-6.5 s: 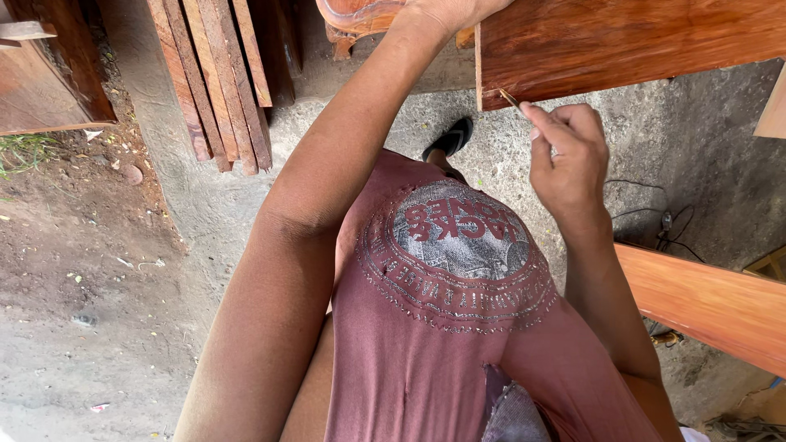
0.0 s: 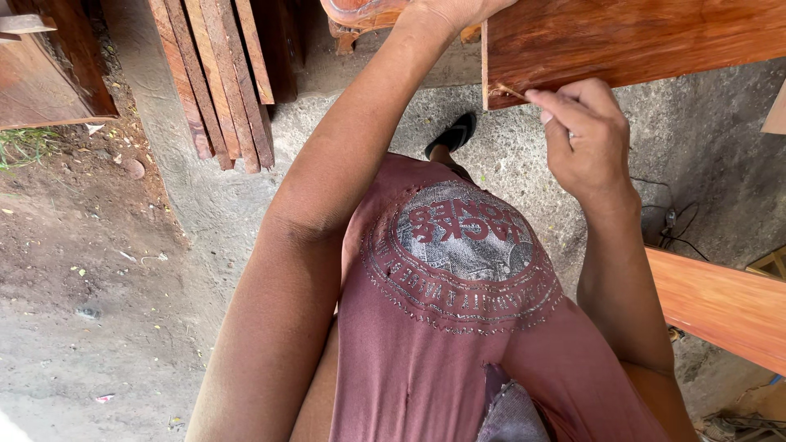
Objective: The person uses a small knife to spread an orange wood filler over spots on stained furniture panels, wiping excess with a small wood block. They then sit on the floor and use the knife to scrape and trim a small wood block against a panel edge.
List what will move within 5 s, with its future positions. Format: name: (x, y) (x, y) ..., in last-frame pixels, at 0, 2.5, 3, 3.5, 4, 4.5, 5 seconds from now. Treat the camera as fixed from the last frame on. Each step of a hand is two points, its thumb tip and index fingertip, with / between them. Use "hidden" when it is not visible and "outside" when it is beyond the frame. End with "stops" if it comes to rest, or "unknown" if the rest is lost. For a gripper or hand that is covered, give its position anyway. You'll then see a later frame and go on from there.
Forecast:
small knife with dark handle: (531, 99) (546, 101) (519, 120) (565, 127) (606, 154) (674, 165) (676, 155)
small pale wood block with orange filler: hidden hidden hidden hidden outside (668, 111) (650, 102)
large reddish stained wood panel: (629, 37) (629, 37) (629, 37) (629, 37) (629, 37) (629, 37) outside
right hand: (540, 114)/(523, 100) (544, 125)/(535, 103) (524, 130)/(513, 108) (571, 134)/(571, 116) (601, 160)/(607, 148) (699, 146)/(677, 139) (698, 131)/(681, 126)

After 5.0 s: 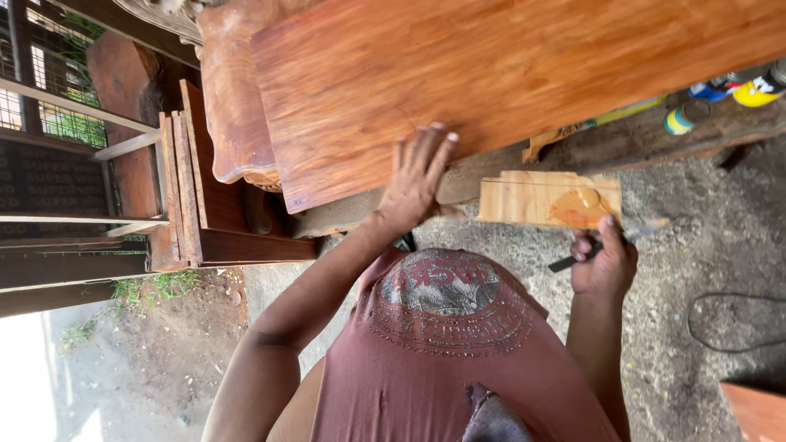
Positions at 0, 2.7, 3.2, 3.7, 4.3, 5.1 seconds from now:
small knife with dark handle: (604, 244) (661, 217) (735, 293) outside outside (683, 242)
small pale wood block with orange filler: (549, 200) (594, 142) (692, 203) (782, 221) outside (587, 185)
large reddish stained wood panel: (504, 74) hidden hidden (417, 31) (451, 119) (416, 117)
right hand: (610, 218)/(598, 216) (676, 171)/(664, 175) (771, 254)/(748, 252) outside outside (675, 214)/(661, 213)

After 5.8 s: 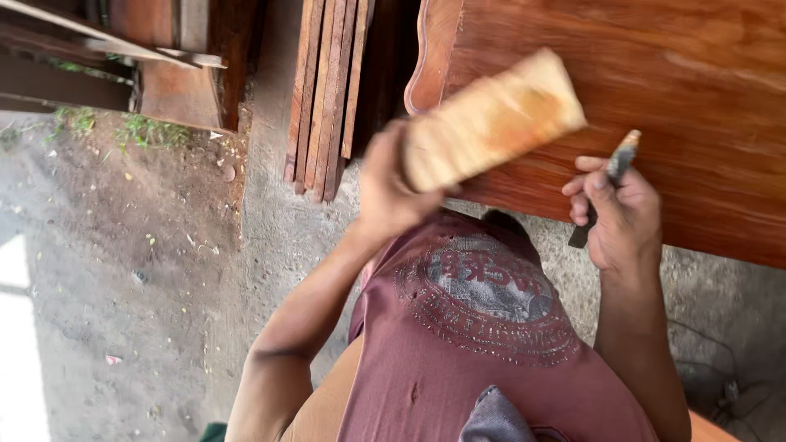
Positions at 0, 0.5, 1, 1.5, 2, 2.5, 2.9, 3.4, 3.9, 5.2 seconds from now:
small knife with dark handle: (605, 187) (571, 166) (546, 127) (539, 138) (536, 171) (501, 178) (487, 170) (488, 137) (503, 106) (481, 73)
small pale wood block with orange filler: (491, 120) (359, 58) (365, 56) (369, 66) (377, 76) (343, 76) (342, 83) (347, 46) (365, 47) (363, 38)
left hand: (449, 184)/(408, 120) (357, 118)/(292, 75) (364, 117)/(314, 80) (365, 123)/(314, 81) (376, 126)/(323, 85) (358, 114)/(295, 75) (355, 125)/(297, 96) (363, 85)/(310, 64) (377, 101)/(326, 74) (365, 92)/(317, 67)
right hand: (597, 181)/(588, 171) (566, 172)/(571, 160) (550, 133)/(545, 118) (542, 146)/(539, 130) (541, 175)/(538, 165) (509, 185)/(503, 172) (496, 179)/(486, 163) (503, 151)/(488, 129) (513, 122)/(503, 102) (497, 82)/(481, 69)

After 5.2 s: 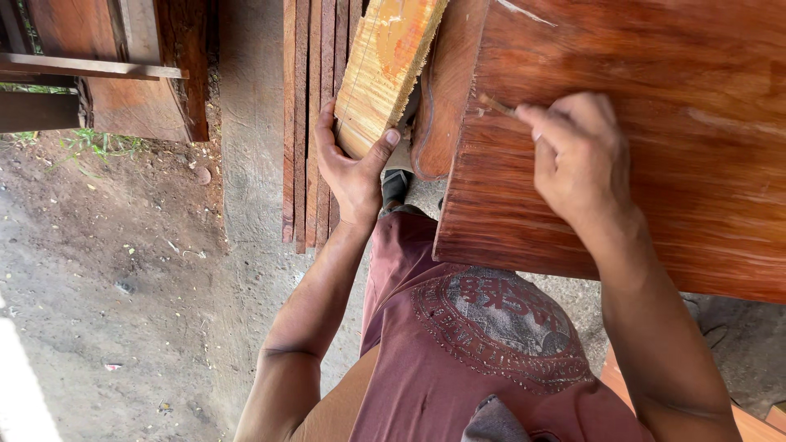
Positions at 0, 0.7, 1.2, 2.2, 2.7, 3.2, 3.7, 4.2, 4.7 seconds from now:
small knife with dark handle: (522, 115) (547, 54) (545, 76) (672, 226) (778, 325) outside outside outside outside
small pale wood block with orange filler: (387, 71) (387, 72) (393, 85) (531, 158) (746, 291) outside outside outside outside
left hand: (394, 134)/(334, 101) (391, 143)/(332, 106) (399, 155)/(340, 119) (514, 230)/(446, 172) (690, 330)/(659, 274) (759, 277)/(726, 211) outside outside outside
right hand: (539, 125)/(523, 112) (558, 67)/(535, 63) (550, 82)/(532, 76) (675, 228)/(675, 208) (783, 329)/outside outside outside outside outside

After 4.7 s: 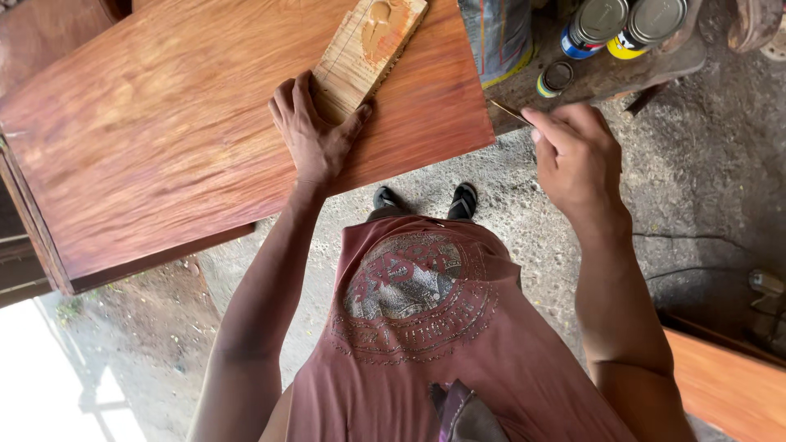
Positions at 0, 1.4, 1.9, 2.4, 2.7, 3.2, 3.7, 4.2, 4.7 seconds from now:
small knife with dark handle: (533, 124) (525, 83) (501, 104) (511, 77) (518, 61) (524, 96) (514, 85) (521, 87) (516, 82)
small pale wood block with orange filler: (368, 52) (369, 53) (372, 49) (370, 45) (373, 42) (369, 38) (368, 32) (371, 35) (373, 46)
right hand: (537, 131)/(528, 113) (523, 84)/(505, 88) (511, 102)/(491, 97) unknown

